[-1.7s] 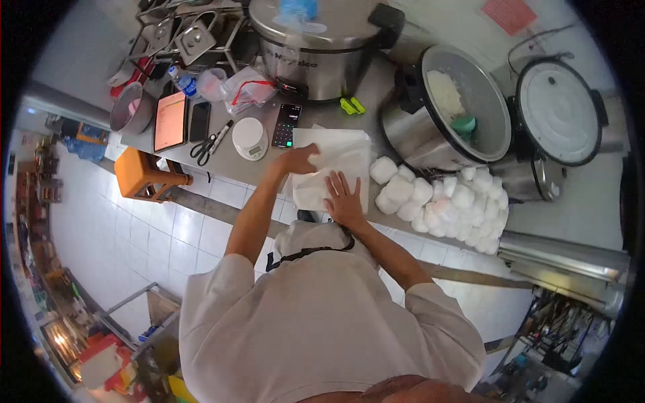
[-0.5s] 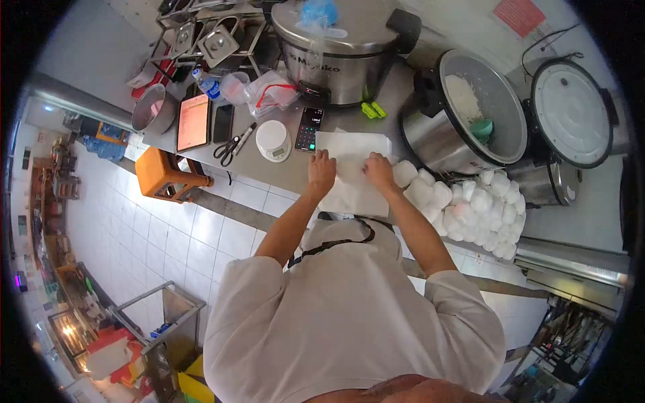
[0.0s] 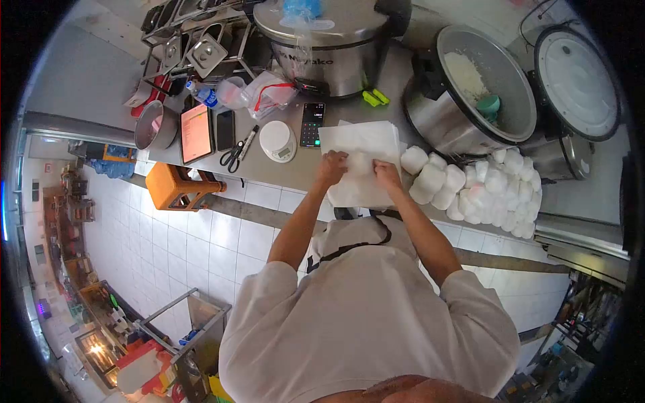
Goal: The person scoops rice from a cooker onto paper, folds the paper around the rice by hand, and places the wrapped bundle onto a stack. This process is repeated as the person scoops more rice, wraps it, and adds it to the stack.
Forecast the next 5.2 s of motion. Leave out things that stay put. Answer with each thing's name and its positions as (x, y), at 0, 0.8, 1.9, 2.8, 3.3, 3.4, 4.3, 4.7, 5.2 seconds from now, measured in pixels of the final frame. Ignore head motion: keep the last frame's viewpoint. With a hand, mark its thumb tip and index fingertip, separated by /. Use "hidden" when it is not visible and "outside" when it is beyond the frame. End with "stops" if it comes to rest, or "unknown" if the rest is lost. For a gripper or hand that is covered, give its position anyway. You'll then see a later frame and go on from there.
teal plastic rice scoop: (489, 106) (489, 106) (483, 117) (462, 89) (457, 115) (466, 108) (451, 105) (457, 116) (476, 108)
white paper rice wrap: (359, 164) (429, 178) (429, 183) stops
left hand: (345, 166)/(347, 154) (452, 186)/(450, 171) (420, 158)/(404, 132) (442, 100)/(423, 73) (443, 104)/(421, 75) (443, 105)/(421, 74) (440, 109)/(418, 74) (440, 117)/(420, 78) (366, 171)/(355, 152)
right hand: (372, 163)/(371, 170) (458, 169)/(452, 171) (484, 111)/(481, 109) (486, 99)/(485, 97) (494, 105)/(495, 110) (492, 107)/(495, 110) (497, 106)/(496, 111) (489, 120)/(489, 117) (519, 136)/(507, 139)

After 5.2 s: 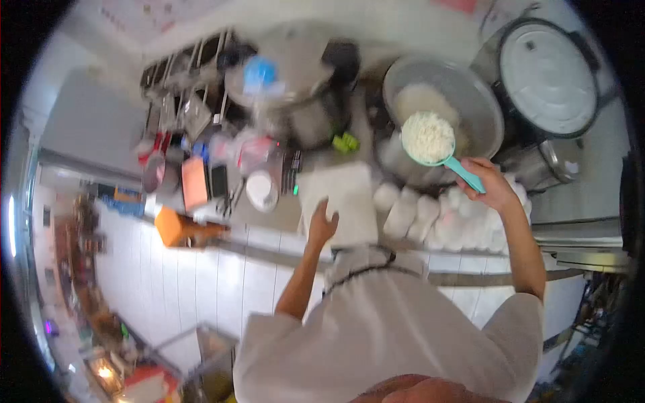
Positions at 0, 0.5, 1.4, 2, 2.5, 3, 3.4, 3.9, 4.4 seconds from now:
teal plastic rice scoop: (430, 140) (338, 201) (439, 130) stops
left hand: (337, 214)/(326, 198) (324, 238)/(305, 206) (328, 236)/(326, 232) (325, 240)/(326, 234) (325, 238)/(326, 234) (325, 234)/(323, 232) (314, 226)/(310, 224) (308, 215)/(306, 217) (311, 210)/(309, 212)
right hand: (465, 163)/(455, 167) (354, 223)/(347, 208) (373, 211)/(371, 195) (353, 238)/(352, 229) (348, 240)/(347, 231) (348, 233)/(347, 223) (348, 212)/(349, 208) (358, 195)/(357, 190) (350, 216)/(354, 210)

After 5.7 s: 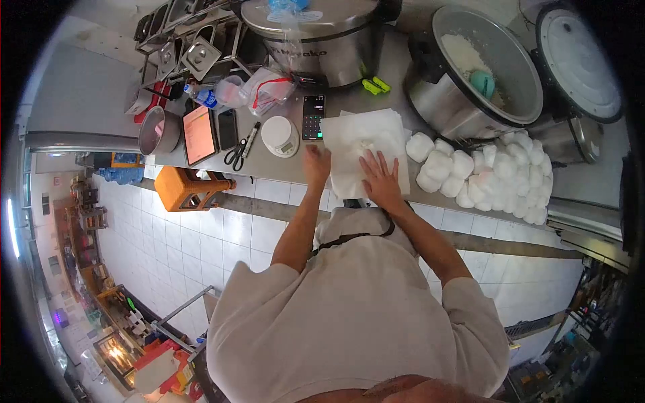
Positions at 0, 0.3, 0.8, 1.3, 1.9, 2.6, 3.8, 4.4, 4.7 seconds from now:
white paper rice wrap: (363, 153) (362, 155) (363, 153) (363, 151) (363, 153) (364, 153) (371, 156) (430, 162) (429, 141)
left hand: (328, 152)/(316, 148) (329, 133)/(315, 122) (326, 131)/(317, 124) (332, 130)/(327, 123) (359, 134)/(354, 118) (349, 171)/(357, 156) (358, 164)/(362, 150) (425, 170)/(424, 162) (423, 126)/(418, 135)
right hand: (366, 182)/(363, 158) (367, 183)/(363, 160) (368, 183)/(363, 160) (369, 183)/(364, 161) (367, 183)/(363, 159) (388, 159)/(379, 143) (380, 147)/(376, 156) (437, 146)/(433, 153) (466, 145)/(463, 144)

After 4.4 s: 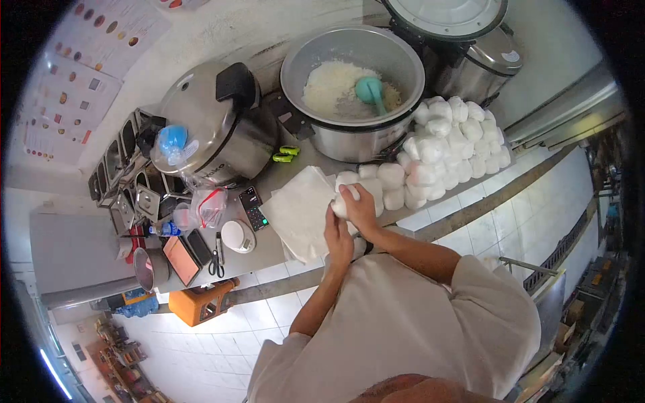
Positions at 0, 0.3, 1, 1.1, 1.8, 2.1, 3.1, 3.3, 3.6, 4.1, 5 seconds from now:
teal plastic rice scoop: (370, 91) (370, 91) (363, 83) (350, 72) (337, 117) (346, 121) (360, 130) (359, 127) (357, 103) (316, 192) (321, 133)
white paper rice wrap: (342, 206) (340, 184) (325, 164) (324, 166) stops
left hand: (342, 214)/(339, 207) (328, 173)/(333, 180) (317, 158)/(309, 160) (311, 162)/(298, 161) (303, 136)/(289, 128) (301, 135)/(294, 133) (298, 136)/(294, 138) (299, 138)/(291, 139) (304, 149)/(288, 140) (313, 238)/(282, 227) (307, 251)/(302, 242)
right hand: (339, 190)/(344, 193) (357, 176)/(357, 175) (380, 87)/(376, 83) (371, 70)/(367, 66) (367, 102)/(368, 103) (368, 116)/(366, 114) (382, 109)/(381, 108) (380, 99)/(381, 97) (376, 83)/(389, 89) (332, 197)/(332, 202) (334, 170)/(327, 149)

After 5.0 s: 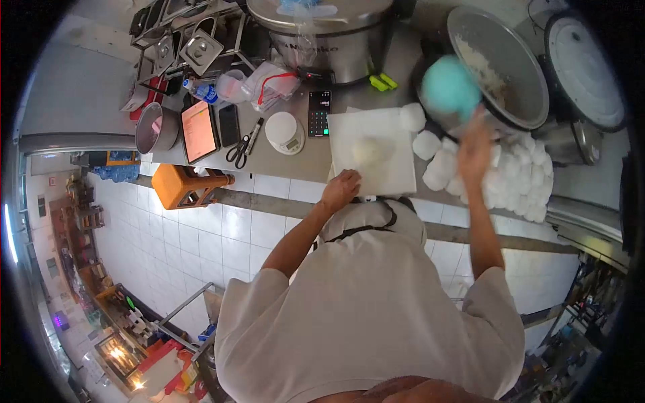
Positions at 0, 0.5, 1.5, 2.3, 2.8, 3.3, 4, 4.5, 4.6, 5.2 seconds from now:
teal plastic rice scoop: (450, 89) (498, 82) stops
white paper rice wrap: (371, 152) (371, 152) (367, 151) (365, 159) (366, 152) (369, 153) (368, 151) (367, 150) (367, 150) (393, 177)
left hand: (358, 185)/(358, 174) (361, 185)/(361, 179) (339, 159)/(332, 168) (340, 144)/(334, 145) (363, 133)/(360, 120) (363, 156)/(367, 144) (344, 161)/(348, 151) (350, 155)/(349, 147) (348, 152)/(350, 143) (386, 175)/(379, 173)
right hand: (466, 130)/(475, 109) (426, 166)/(423, 147) (380, 172)/(378, 162) (369, 182)/(365, 157) (368, 184)/(365, 159) (370, 181)/(366, 156) (389, 152)/(385, 147) (385, 162)/(381, 151) (384, 160)/(382, 149) (407, 152)/(396, 161)

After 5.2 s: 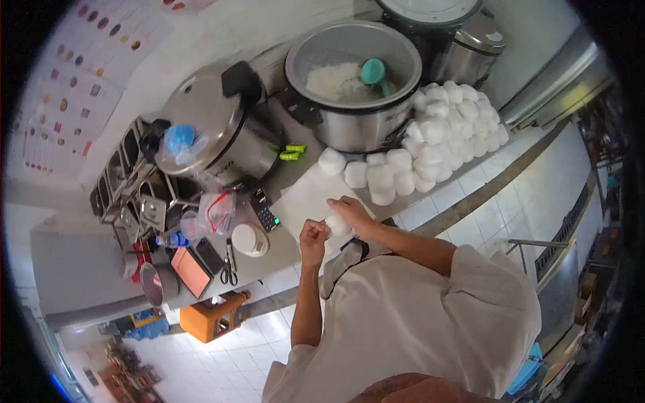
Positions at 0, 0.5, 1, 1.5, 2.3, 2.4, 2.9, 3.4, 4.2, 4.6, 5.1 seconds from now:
teal plastic rice scoop: (374, 73) (374, 73) (379, 78) (356, 59) (386, 85) (387, 94) (365, 112) (356, 108) (353, 96) (346, 95) (320, 212)
white paper rice wrap: (338, 224) (346, 191) (353, 164) (352, 170) stops
left hand: (328, 228)/(321, 231) (346, 184)/(345, 186) (347, 154)/(334, 159) (321, 153)/(296, 153) (314, 119)/(281, 105) (316, 118)/(282, 104) (313, 115)/(281, 105) (311, 118)/(280, 106) (305, 130)/(285, 119) (322, 234)/(302, 225) (323, 240)/(293, 224)
right hand: (331, 199)/(331, 210) (349, 189)/(351, 181) (373, 81)/(371, 82) (375, 64)/(369, 54) (389, 68)/(385, 67) (393, 72)/(390, 72) (381, 84)/(382, 86) (381, 84)/(383, 86) (378, 81)/(388, 83) (371, 104)/(362, 117) (340, 215)/(327, 206)

